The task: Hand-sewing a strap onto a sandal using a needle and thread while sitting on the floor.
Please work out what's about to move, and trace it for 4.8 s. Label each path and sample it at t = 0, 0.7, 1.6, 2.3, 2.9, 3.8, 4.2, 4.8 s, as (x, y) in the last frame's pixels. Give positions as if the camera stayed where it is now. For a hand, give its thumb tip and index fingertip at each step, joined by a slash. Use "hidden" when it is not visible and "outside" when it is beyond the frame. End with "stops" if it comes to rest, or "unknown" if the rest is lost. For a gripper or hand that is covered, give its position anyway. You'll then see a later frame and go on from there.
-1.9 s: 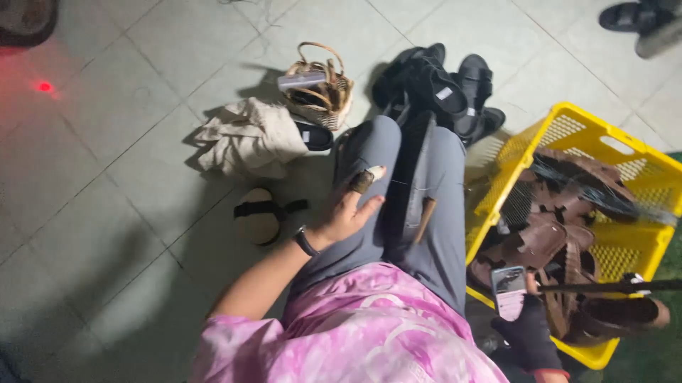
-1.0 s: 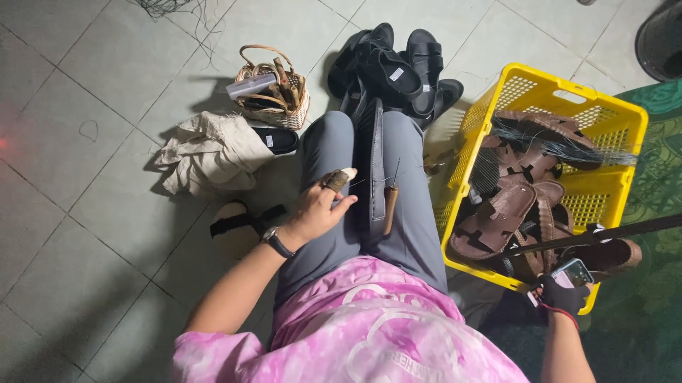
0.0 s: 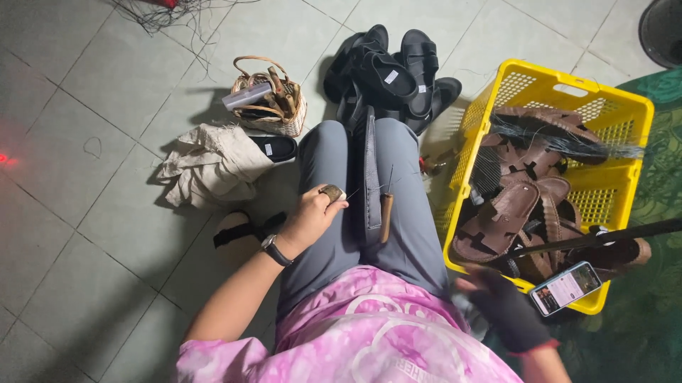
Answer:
wooden-handled sewing awl: (386, 215) (423, 200) (382, 212) (382, 212) (381, 212) (377, 221) (377, 221) (375, 215)
black sandal with stitched sole: (367, 179) (364, 175) (363, 194) (368, 201) (368, 201) (371, 209) (368, 208) (367, 202)
thin sewing thread: (360, 191) hidden hidden hidden hidden hidden hidden (360, 220)
left hand: (347, 202)/(338, 204) (389, 243)/(372, 175) (379, 248)/(358, 182) (362, 244)/(351, 225) (367, 235)/(351, 216) (371, 240)/(357, 203) (372, 238)/(359, 203) (358, 240)/(353, 212)
right hand: (460, 283)/(463, 271) (428, 198)/(427, 185) (396, 228)/(383, 208) (396, 225)/(377, 208) (397, 222)/(376, 207) (390, 234)/(378, 216) (390, 234)/(378, 219) (390, 231)/(384, 221)

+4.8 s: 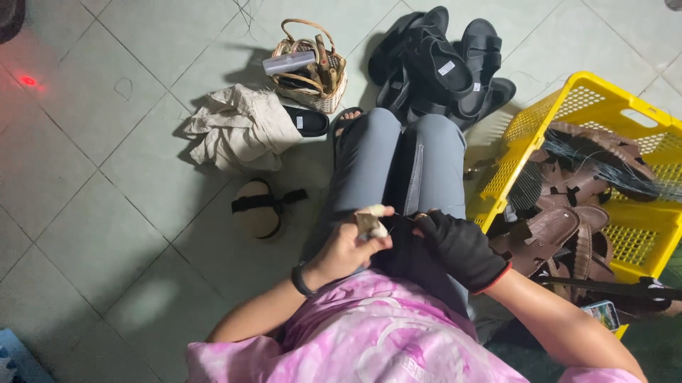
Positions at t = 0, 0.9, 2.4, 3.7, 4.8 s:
wooden-handled sewing awl: (413, 218) (413, 223) (426, 230) (418, 247) (420, 222)
thin sewing thread: (396, 220) (395, 219) (410, 228) (395, 205) hidden
left hand: (392, 241)/(390, 210) (397, 217)/(392, 213) (407, 237)/(393, 242) (411, 155)/(422, 169) (401, 243)/(400, 188)
right hand: (423, 236)/(419, 224) (421, 237)/(408, 217) (433, 246)/(433, 236) (414, 248)/(412, 226) (427, 240)/(415, 217)

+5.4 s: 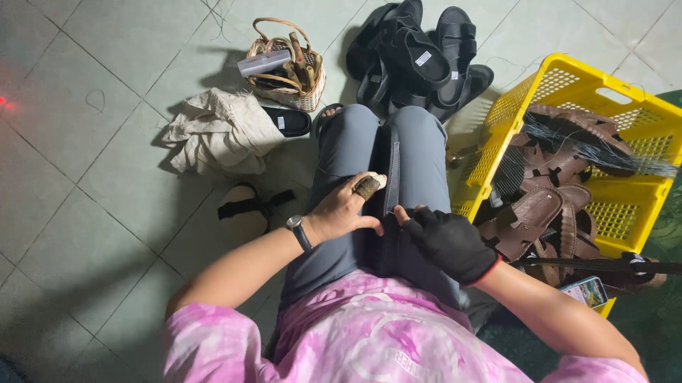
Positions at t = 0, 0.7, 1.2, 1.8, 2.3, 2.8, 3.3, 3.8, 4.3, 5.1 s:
wooden-handled sewing awl: (401, 217) (404, 221) (407, 221) (411, 226) (447, 198) (420, 226) (416, 215) (406, 215) stops
thin sewing thread: hidden (381, 222) (386, 217) (398, 226) (396, 215) (393, 203) (371, 204) hidden hidden (393, 215)
left hand: (388, 230)/(381, 180) (370, 228)/(374, 231) (385, 223)/(381, 203) (396, 236)/(386, 239) (390, 240)/(366, 228) (389, 168)/(397, 181) (352, 158)/(347, 148) (392, 242)/(385, 172) (393, 242)/(392, 177) (384, 220)/(388, 215)
right hand: (412, 236)/(403, 220) (410, 236)/(409, 221) (421, 241)/(403, 218) (423, 247)/(414, 228) (448, 214)/(437, 187) (410, 232)/(406, 228) (417, 235)/(408, 205) (420, 234)/(403, 211) (418, 239)/(408, 221) (407, 232)/(409, 218)

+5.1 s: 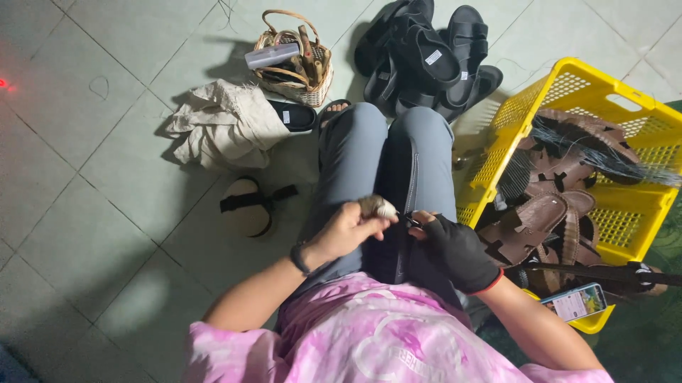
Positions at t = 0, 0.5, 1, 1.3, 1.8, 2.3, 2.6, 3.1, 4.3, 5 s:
wooden-handled sewing awl: (412, 222) (458, 217) (446, 221) (426, 226) (496, 196) (422, 228) (423, 229) (506, 199) (458, 197) (413, 215)
thin sewing thread: (401, 217) (418, 220) (425, 219) (415, 225) (412, 226) (410, 228) (411, 227) (403, 231) hidden hidden
left hand: (391, 221)/(396, 216) (389, 214)/(389, 209) (406, 234)/(396, 227) (411, 230)/(394, 231) (410, 239)/(394, 237) (410, 238)/(395, 236) (407, 236)/(395, 237) (391, 241)/(361, 230) (385, 185)/(393, 157) (406, 237)/(395, 169)
right hand: (414, 234)/(416, 220) (431, 249)/(417, 223) (443, 235)/(436, 218) (437, 240)/(429, 226) (480, 214)/(486, 198) (434, 246)/(432, 232) (434, 248)/(433, 236) (498, 210)/(512, 195) (459, 220)/(448, 182) (427, 231)/(411, 208)

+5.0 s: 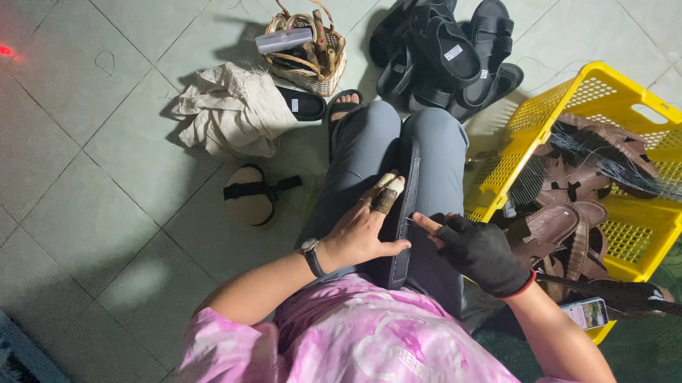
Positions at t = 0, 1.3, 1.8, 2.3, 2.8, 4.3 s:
wooden-handled sewing awl: (420, 222) (414, 207) (407, 208) (431, 232) (574, 159) (424, 213)
black sandal with stitched sole: (401, 215) (409, 197) (402, 203) (407, 204) (405, 205) (406, 210)
left hand: (412, 245)/(405, 175) (403, 226)/(389, 220) (388, 217)/(385, 200) (416, 218)/(401, 221) (416, 237)/(391, 228) (415, 242)/(406, 169)
right hand: (433, 240)/(418, 215) (417, 225)/(424, 212) (414, 227)/(409, 202) (446, 254)/(441, 233) (560, 176)/(573, 168) (434, 232)/(420, 204)

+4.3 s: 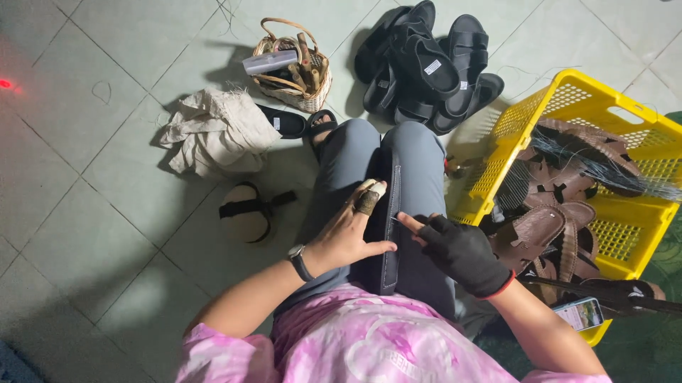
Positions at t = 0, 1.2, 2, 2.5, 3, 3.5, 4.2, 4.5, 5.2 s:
wooden-handled sewing awl: (405, 221) (398, 221) (412, 224) (411, 234) (425, 202) (422, 221) (406, 215) stops
thin sewing thread: hidden hidden hidden (397, 233) (388, 213) (378, 192) hidden hidden hidden
left hand: (399, 250)/(385, 181) (386, 243)/(371, 202) (396, 219)/(387, 212) (396, 239)/(384, 241) (389, 231)/(371, 231) (374, 132)/(396, 149) (395, 238)/(384, 175) stops
right hand: (416, 239)/(400, 213) (402, 237)/(404, 221) (435, 250)/(415, 214) (423, 249)/(417, 237) (425, 225)/(421, 203) (407, 233)/(403, 226) (417, 237)/(400, 206) (416, 235)/(398, 207) (422, 240)/(406, 214)

